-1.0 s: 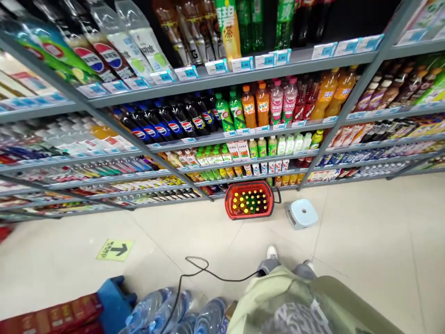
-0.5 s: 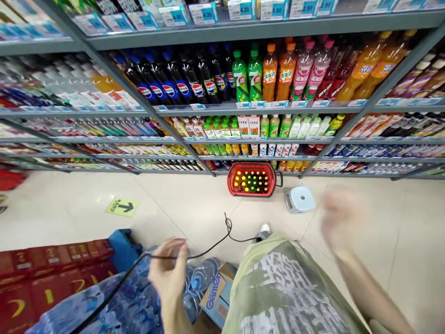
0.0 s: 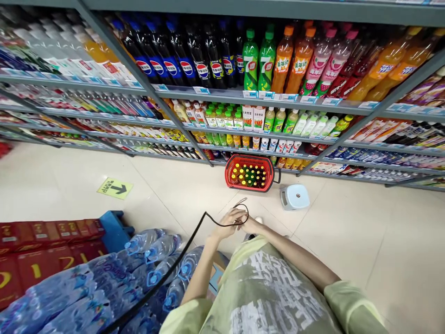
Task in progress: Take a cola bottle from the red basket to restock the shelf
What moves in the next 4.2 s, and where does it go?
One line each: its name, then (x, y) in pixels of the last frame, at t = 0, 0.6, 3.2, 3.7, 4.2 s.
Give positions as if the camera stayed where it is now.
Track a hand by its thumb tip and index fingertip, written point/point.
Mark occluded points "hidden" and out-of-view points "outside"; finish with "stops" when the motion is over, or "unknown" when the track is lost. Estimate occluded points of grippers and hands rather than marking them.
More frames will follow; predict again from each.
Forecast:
left hand: (236, 223)/(246, 217) (230, 214)/(235, 215) unknown
right hand: (238, 226)/(232, 226) (234, 236)/(231, 241) unknown

